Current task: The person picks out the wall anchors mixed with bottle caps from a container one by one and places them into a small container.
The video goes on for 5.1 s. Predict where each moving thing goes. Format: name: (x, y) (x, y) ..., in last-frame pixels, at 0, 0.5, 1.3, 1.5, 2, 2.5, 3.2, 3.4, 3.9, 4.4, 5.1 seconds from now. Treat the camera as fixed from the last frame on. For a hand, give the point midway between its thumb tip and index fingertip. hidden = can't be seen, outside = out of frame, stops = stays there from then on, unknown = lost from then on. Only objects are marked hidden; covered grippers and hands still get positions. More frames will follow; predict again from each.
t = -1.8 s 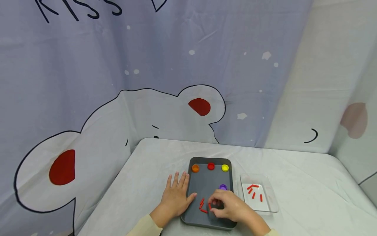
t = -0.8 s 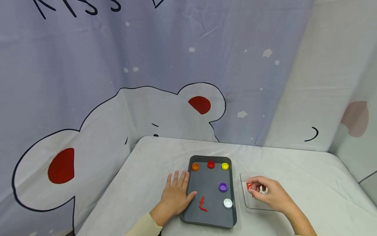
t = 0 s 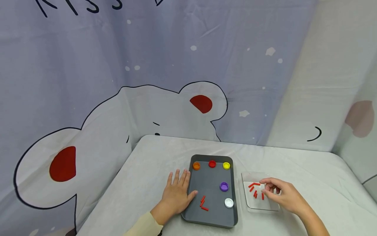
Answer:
red wall anchor: (205, 209) (205, 209) (205, 209) (205, 209) (205, 208) (204, 208) (203, 208) (202, 208) (202, 208) (203, 205) (221, 190)
right hand: (257, 187) (239, 186) (207, 202) (203, 206) (201, 207) (201, 208) (201, 208) (199, 207) (200, 208) (202, 205) (218, 190)

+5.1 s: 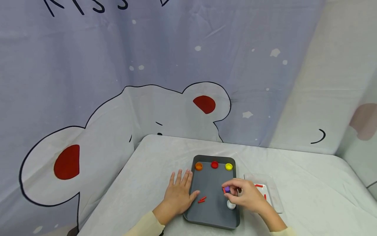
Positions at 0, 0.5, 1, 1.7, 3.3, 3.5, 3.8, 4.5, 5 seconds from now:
red wall anchor: (224, 191) (247, 185) (263, 186) (262, 196) stops
right hand: (221, 191) (244, 185) (260, 187) (259, 185) (208, 193) (205, 197) (203, 202) (201, 204) (197, 204)

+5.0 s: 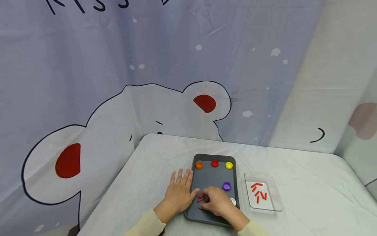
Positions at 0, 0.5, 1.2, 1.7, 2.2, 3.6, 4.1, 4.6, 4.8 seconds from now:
red wall anchor: (201, 200) (202, 203) (198, 199) (197, 200) (195, 202) (199, 204) (214, 194) (236, 185) (250, 182)
right hand: (197, 202) (199, 205) (197, 203) (195, 203) (192, 204) (197, 204) (211, 195) (233, 186) (245, 182)

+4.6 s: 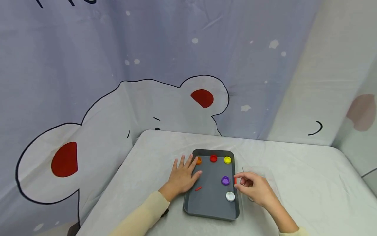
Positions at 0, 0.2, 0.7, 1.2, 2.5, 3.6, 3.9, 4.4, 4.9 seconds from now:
red wall anchor: (235, 180) (248, 177) (255, 176) hidden (257, 187) stops
red wall anchor: (199, 189) (199, 189) (199, 189) (199, 189) (199, 189) (192, 197) stops
right hand: (232, 181) (244, 177) (251, 176) (245, 174) (197, 190) (191, 196) (189, 199) stops

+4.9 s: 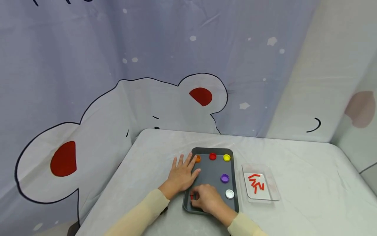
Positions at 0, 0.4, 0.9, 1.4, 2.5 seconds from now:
red wall anchor: (191, 197) (199, 197) (217, 192) (241, 179) (250, 184)
right hand: (189, 199) (196, 199) (214, 192) (238, 180) (254, 172)

